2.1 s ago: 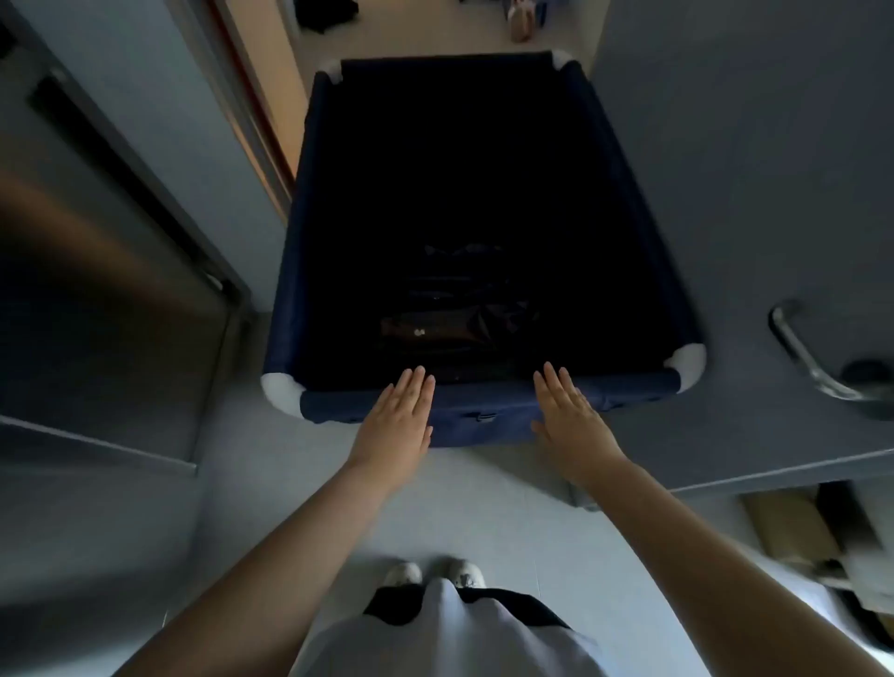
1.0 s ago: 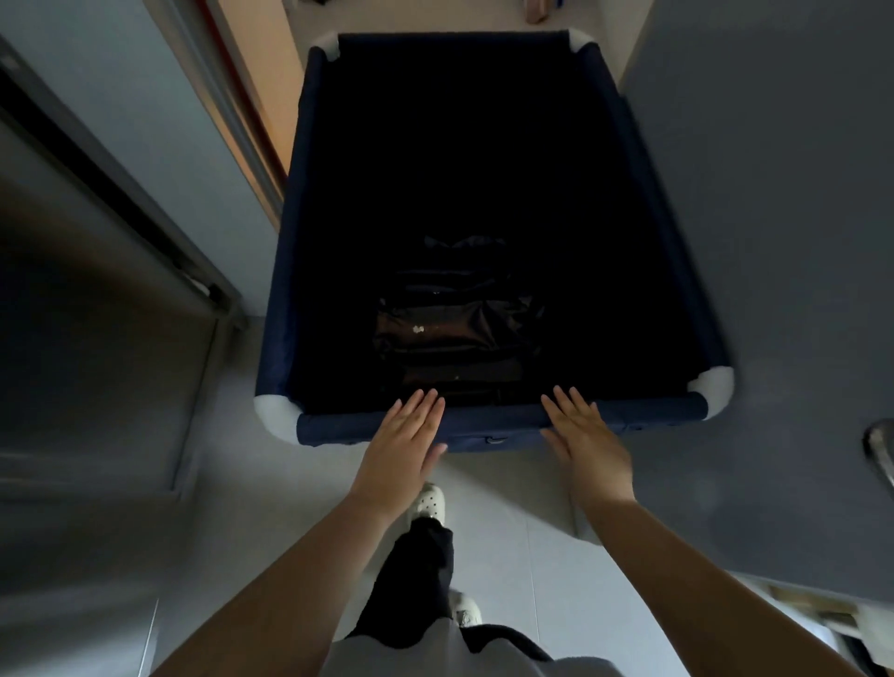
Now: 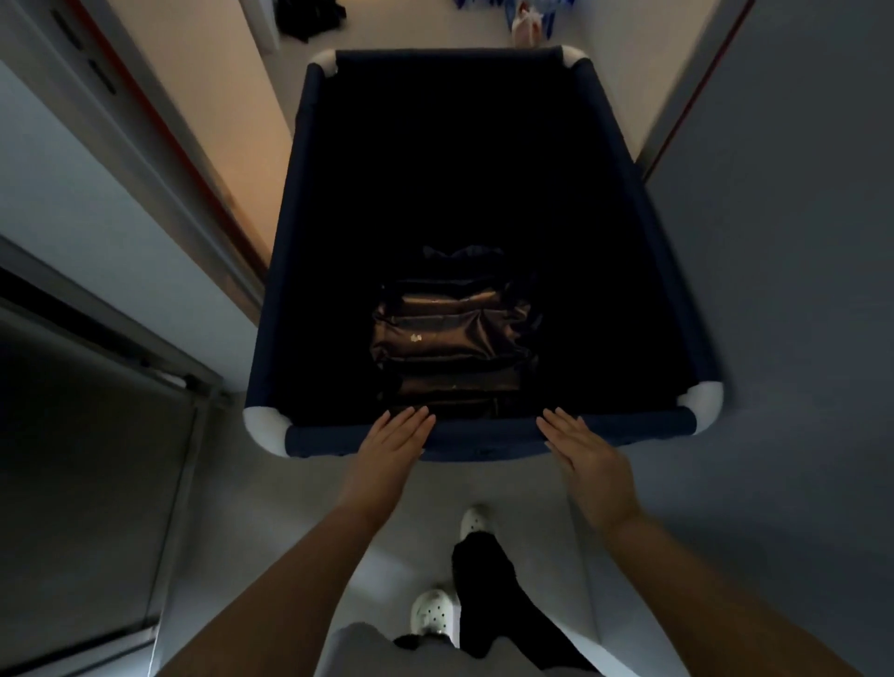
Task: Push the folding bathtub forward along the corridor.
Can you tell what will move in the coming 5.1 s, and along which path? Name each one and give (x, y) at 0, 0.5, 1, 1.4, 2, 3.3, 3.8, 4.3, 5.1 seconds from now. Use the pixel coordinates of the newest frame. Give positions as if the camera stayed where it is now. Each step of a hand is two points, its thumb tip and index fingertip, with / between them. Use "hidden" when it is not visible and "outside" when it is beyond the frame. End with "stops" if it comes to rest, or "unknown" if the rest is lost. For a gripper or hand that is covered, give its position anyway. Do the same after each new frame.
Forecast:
navy fabric folding bathtub: (468, 254) (471, 173) (453, 94) (445, 44) outside outside outside outside outside
left hand: (402, 463)/(423, 420) (400, 354)/(423, 309) (403, 246)/(421, 210) (405, 180)/(419, 150) (405, 98)/(416, 78) (432, 24)/(433, 6) (459, 47)/(460, 25) (480, 59)/(490, 34) (413, 91)/(425, 69)
right hand: (554, 449)/(545, 420) (534, 345)/(528, 317) (515, 244)/(510, 217) (504, 175)/(499, 149) (491, 97)/(485, 76) outside (514, 13)/(503, 6) (522, 41)/(517, 32) (435, 108)/(439, 87)

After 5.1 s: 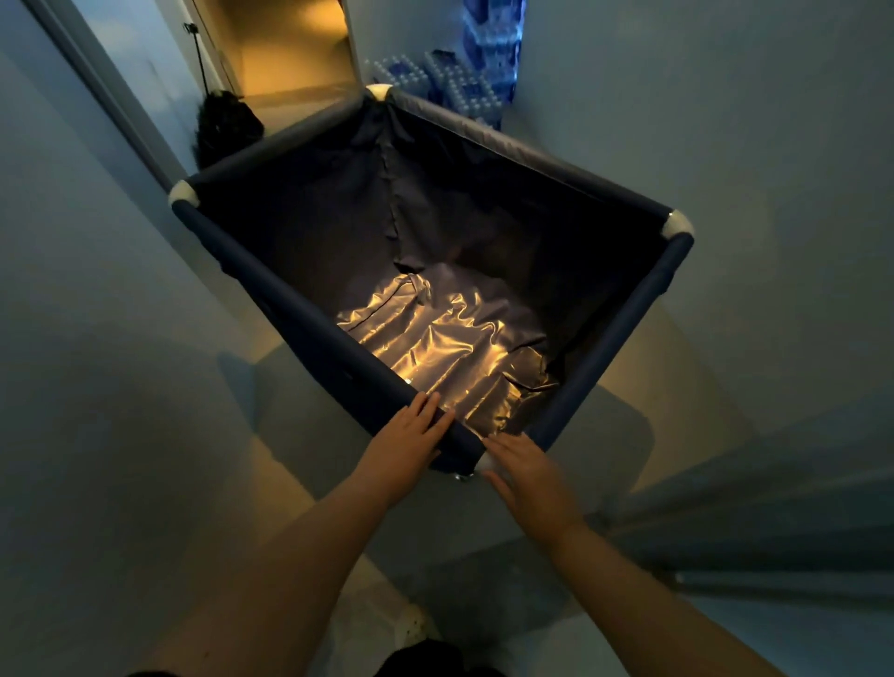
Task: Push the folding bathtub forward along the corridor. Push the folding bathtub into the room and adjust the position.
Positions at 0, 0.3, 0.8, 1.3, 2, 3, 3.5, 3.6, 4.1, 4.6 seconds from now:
navy fabric folding bathtub: (426, 272) (435, 270) (391, 236) (356, 162) (301, 100) (291, 114) (375, 142) (395, 148) (481, 168) (526, 174)
left hand: (439, 439)/(451, 397) (431, 443)/(466, 411) (378, 395)/(413, 369) (318, 303)/(349, 280) (248, 227)/(287, 208) (348, 235)/(367, 220) (456, 252)/(480, 230) (479, 255)/(508, 233) (530, 261)/(564, 243) (518, 260)/(557, 245)
right hand: (485, 473)/(485, 437) (494, 478)/(494, 444) (437, 435)/(440, 404) (358, 326)/(362, 303) (293, 238)/(296, 216) (375, 238)/(382, 217) (491, 263)/(496, 243) (522, 269)/(527, 250) (575, 274)/(587, 250) (599, 281)/(613, 261)

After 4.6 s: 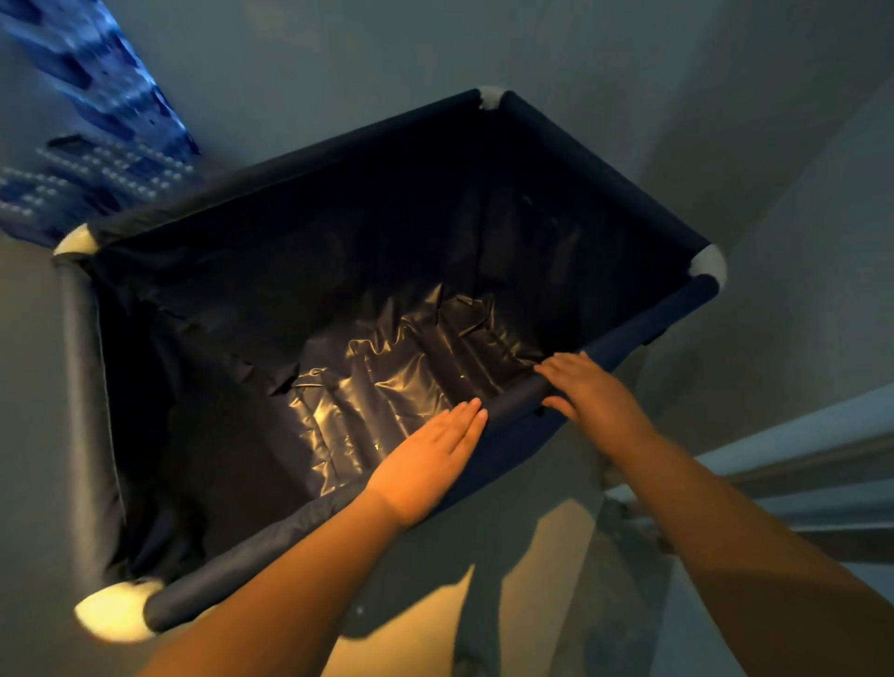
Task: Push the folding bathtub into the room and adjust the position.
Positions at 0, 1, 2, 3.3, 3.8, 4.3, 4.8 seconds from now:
navy fabric folding bathtub: (356, 328) (393, 186) (366, 129) (473, 172) (523, 178) (528, 178) (517, 170)
left hand: (439, 449)/(480, 406) (344, 289)/(382, 260) (305, 219)/(332, 200) (411, 263)/(450, 236) (466, 261)/(506, 237) (468, 264)/(510, 234) (429, 252)/(469, 228)
right hand: (545, 399)/(539, 363) (453, 310)/(445, 274) (375, 253)/(367, 208) (524, 304)/(503, 264) (576, 301)/(559, 264) (579, 294)/(562, 257) (530, 286)/(536, 258)

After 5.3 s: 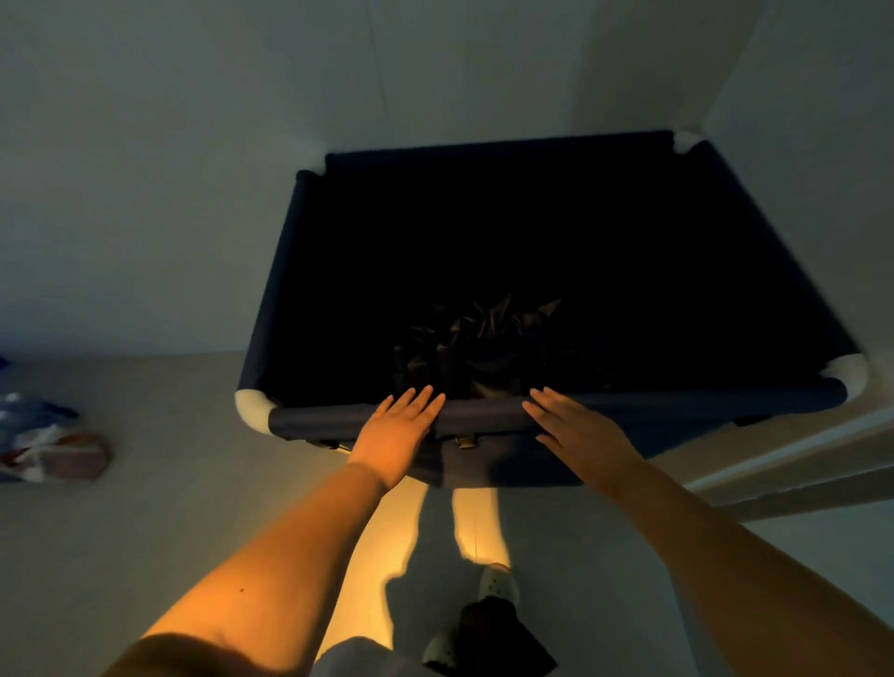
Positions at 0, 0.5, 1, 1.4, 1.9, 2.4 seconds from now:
navy fabric folding bathtub: (531, 296) (550, 297) (557, 296) (554, 301) stops
left hand: (419, 423)/(439, 383) (393, 431)/(430, 384) (398, 434)/(427, 384) (396, 441)/(427, 385) (387, 436)/(420, 385) (391, 443)/(423, 383)
right hand: (540, 442)/(529, 403) (549, 427)/(528, 402) stops

